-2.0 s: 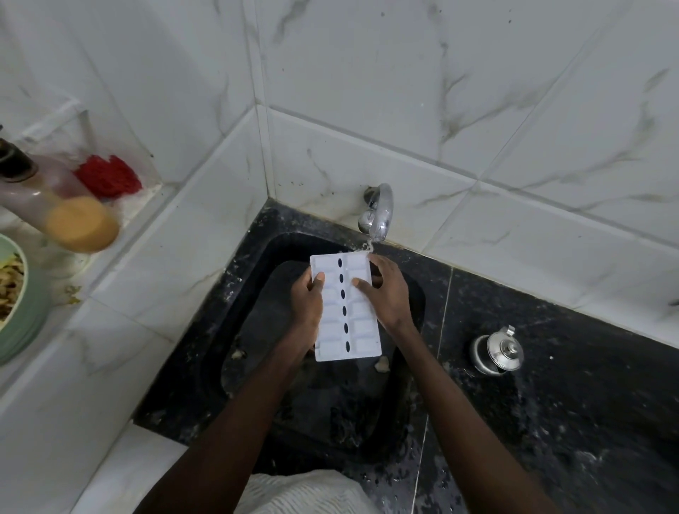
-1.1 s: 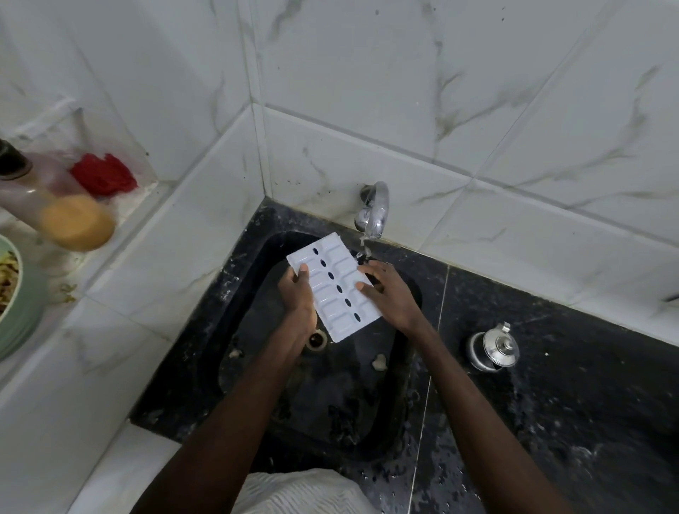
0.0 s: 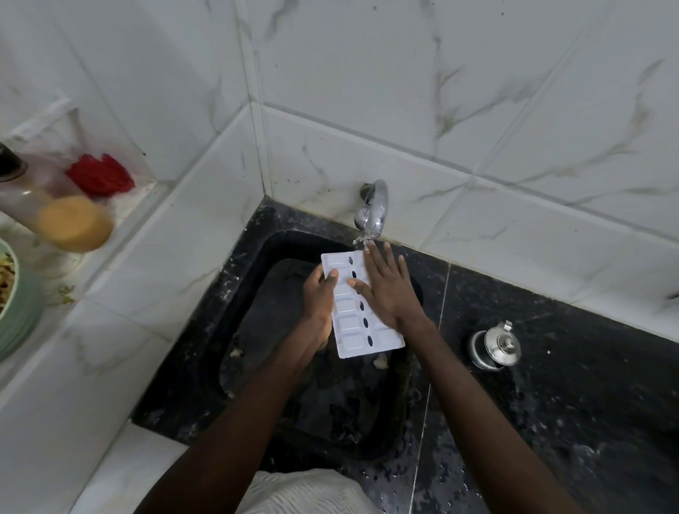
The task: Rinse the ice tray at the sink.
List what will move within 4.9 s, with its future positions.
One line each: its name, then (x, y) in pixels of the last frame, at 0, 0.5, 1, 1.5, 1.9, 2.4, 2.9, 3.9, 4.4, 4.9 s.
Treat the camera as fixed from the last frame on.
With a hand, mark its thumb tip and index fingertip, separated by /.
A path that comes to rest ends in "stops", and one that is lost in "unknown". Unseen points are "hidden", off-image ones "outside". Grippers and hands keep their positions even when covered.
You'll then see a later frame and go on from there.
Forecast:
white plastic ice tray: (355, 304) (349, 299) (333, 283) (324, 269) (316, 263) (327, 265) (324, 283) (311, 276) (332, 287) (322, 261)
left hand: (335, 273)/(340, 267) (326, 269)/(330, 262) (310, 264)/(306, 261) (298, 258)/(289, 255) (286, 260)/(280, 259) (301, 269)/(301, 268) (322, 260)/(345, 278) (308, 275)/(320, 279) (324, 267)/(341, 291) (328, 264)/(329, 259)
right hand: (353, 278)/(369, 246) (347, 277)/(364, 244) (337, 306)/(351, 269) (361, 306)/(375, 272) (373, 294)/(390, 276) (364, 277)/(364, 260) (356, 297)/(341, 286) (347, 291)/(352, 277) (349, 292)/(347, 272) (354, 293)/(351, 279)

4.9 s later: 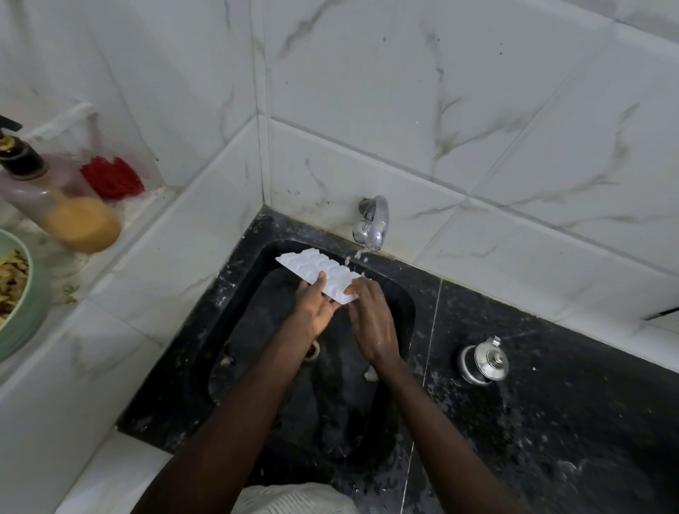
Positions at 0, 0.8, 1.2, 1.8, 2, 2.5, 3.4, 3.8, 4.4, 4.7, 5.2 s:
white plastic ice tray: (320, 271) (315, 258) (330, 279) (334, 289) (326, 294) (341, 301) (344, 313) (352, 323) (353, 299) (362, 271) (340, 266)
left hand: (326, 275)/(328, 270) (320, 270)/(314, 260) (319, 289)/(317, 277) (323, 300)/(316, 280) (318, 302)/(310, 284) (330, 309)/(326, 284) (340, 314)/(338, 290) (351, 317)/(354, 289) (331, 284)/(347, 287) (341, 262)/(347, 264) (335, 259)/(327, 256)
right hand: (352, 304)/(350, 291) (381, 290)/(369, 261) (363, 275)/(354, 273) (360, 261)/(363, 267) (351, 293)/(351, 284) (373, 267)/(373, 260) (350, 277)/(353, 257) (359, 310)/(351, 279) (351, 305)/(334, 286) (352, 305)/(339, 286) (390, 299)/(378, 289)

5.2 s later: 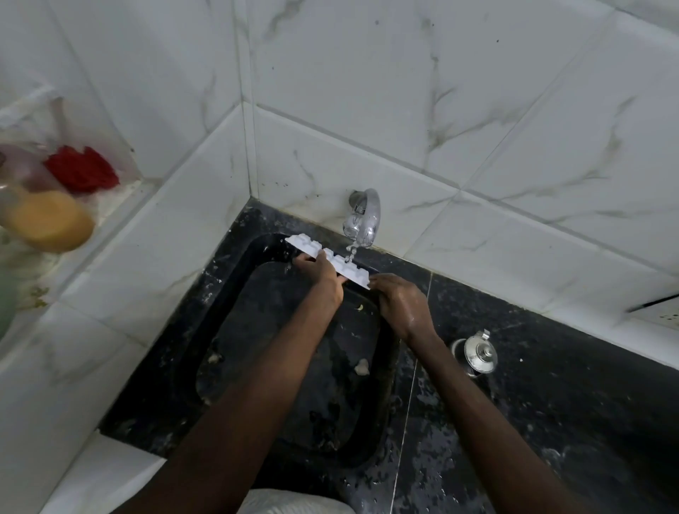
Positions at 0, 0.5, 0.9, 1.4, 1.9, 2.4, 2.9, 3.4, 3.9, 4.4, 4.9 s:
white plastic ice tray: (330, 261) (345, 271) (309, 316) (275, 310) (279, 342) (322, 349) (332, 364) (330, 366) (311, 379) (328, 374) (416, 404)
left hand: (325, 253)/(317, 250) (348, 300)/(343, 290) (318, 340)/(317, 336) (282, 334)/(273, 337) (277, 342)/(275, 347) (310, 376)/(307, 373) (318, 396)/(318, 384) (276, 370)/(273, 371) (285, 381)/(288, 379) (295, 377)/(293, 371) (358, 405)/(368, 390)
right hand: (381, 294)/(368, 284) (369, 232)/(379, 224) (339, 213)/(352, 233) unknown

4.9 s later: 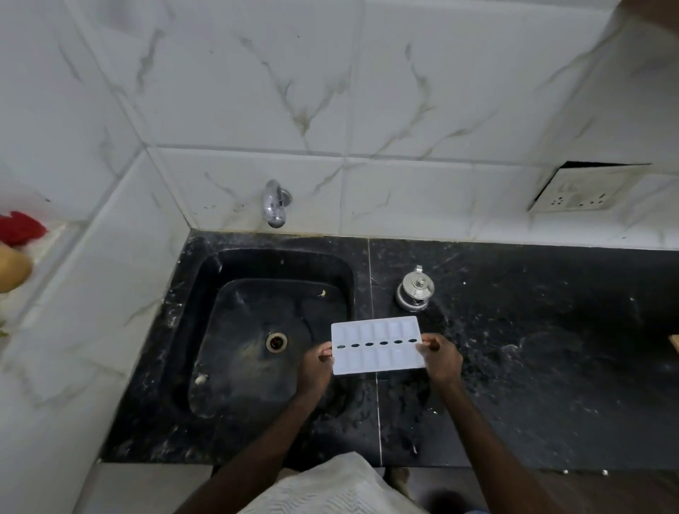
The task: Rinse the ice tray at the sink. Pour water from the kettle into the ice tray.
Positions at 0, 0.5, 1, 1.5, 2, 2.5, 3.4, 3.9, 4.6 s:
white plastic ice tray: (377, 344) (419, 353) (425, 350) stops
small steel kettle: (416, 290) (416, 290) (416, 290) (416, 290) (431, 293) (460, 299) (462, 299) (462, 298) (455, 296)
left hand: (327, 363)/(334, 349) (381, 379)/(378, 355) (396, 396)/(369, 368) (408, 437)/(375, 367) stops
right hand: (418, 348)/(420, 342) (462, 361)/(460, 354) (467, 336)/(465, 331) (412, 271)/(420, 281) (437, 276)/(435, 276) (463, 289)/(464, 285) (465, 297)/(464, 289) (465, 297)/(466, 289) (457, 289)/(458, 282)

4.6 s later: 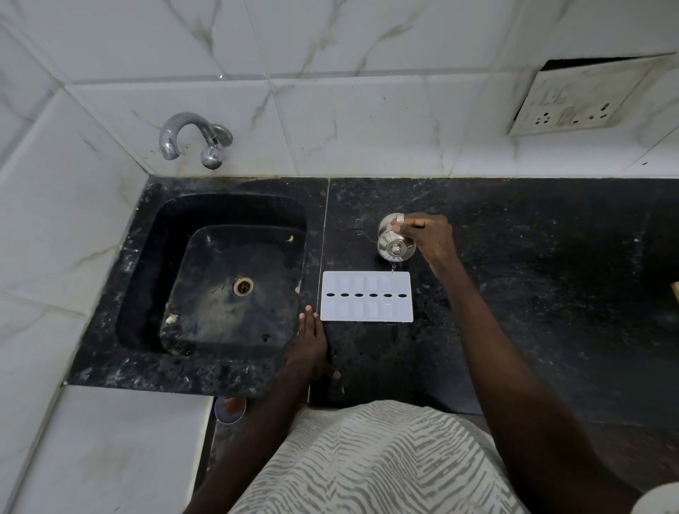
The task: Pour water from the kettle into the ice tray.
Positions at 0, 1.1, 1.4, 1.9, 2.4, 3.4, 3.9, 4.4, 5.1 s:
small steel kettle: (396, 238) (378, 238) (376, 237) (371, 237) (357, 235) (346, 234) (339, 235) (322, 234) (348, 236)
right hand: (395, 230)/(398, 223) (377, 231)/(380, 223) (376, 231)/(378, 223) (372, 228)/(375, 220) (358, 230)/(360, 222) (347, 228)/(348, 220) (338, 229)/(340, 222) (321, 230)/(323, 223) (354, 222)/(359, 219)

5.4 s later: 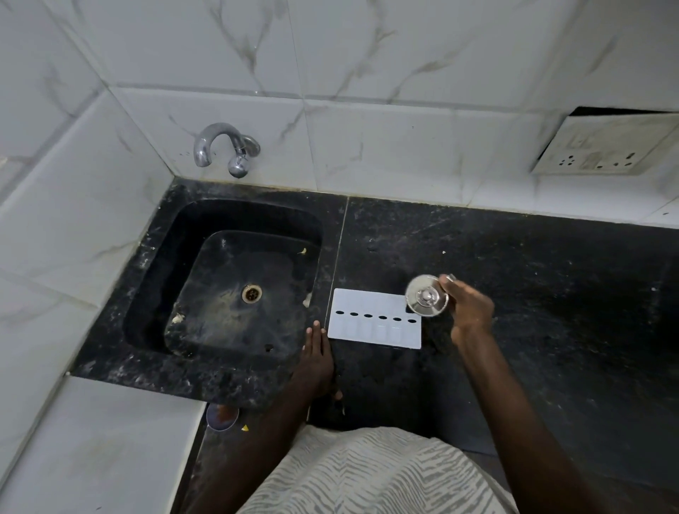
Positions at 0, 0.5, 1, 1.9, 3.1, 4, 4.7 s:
small steel kettle: (426, 296) (445, 302) (431, 297) (429, 295) (415, 287) (413, 286) (395, 283)
right hand: (437, 284)/(443, 281) (451, 294)/(456, 288) (433, 298)/(437, 285) (430, 299)/(435, 285) (417, 287)/(422, 273) (416, 281)/(420, 269) (397, 286)/(400, 275)

